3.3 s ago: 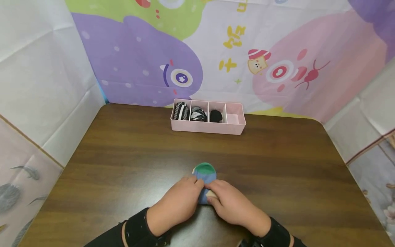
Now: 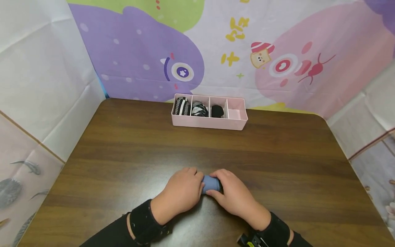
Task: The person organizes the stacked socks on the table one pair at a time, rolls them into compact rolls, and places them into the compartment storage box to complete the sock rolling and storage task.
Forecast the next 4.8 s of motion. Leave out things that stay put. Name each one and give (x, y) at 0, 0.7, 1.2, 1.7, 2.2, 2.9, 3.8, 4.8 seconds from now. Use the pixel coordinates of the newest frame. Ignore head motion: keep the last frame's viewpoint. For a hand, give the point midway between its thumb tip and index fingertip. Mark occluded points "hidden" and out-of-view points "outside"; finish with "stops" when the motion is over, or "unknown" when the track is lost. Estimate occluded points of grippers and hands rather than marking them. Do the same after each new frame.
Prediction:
blue and green socks: (210, 184) (210, 180) (207, 182) (210, 182) (217, 179) stops
left hand: (200, 179) (200, 179) (199, 178) (203, 182) (210, 183) (198, 176) (174, 106) (176, 105)
right hand: (205, 181) (210, 174) (209, 181) (211, 178) (215, 178) (214, 176) (206, 177) (208, 175)

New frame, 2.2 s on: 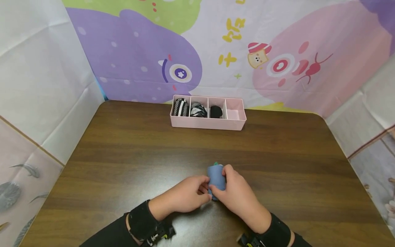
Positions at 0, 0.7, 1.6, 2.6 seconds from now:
left hand: (209, 184) (197, 177) (172, 107) (175, 106)
right hand: (214, 178) (213, 177) (205, 178) (207, 176)

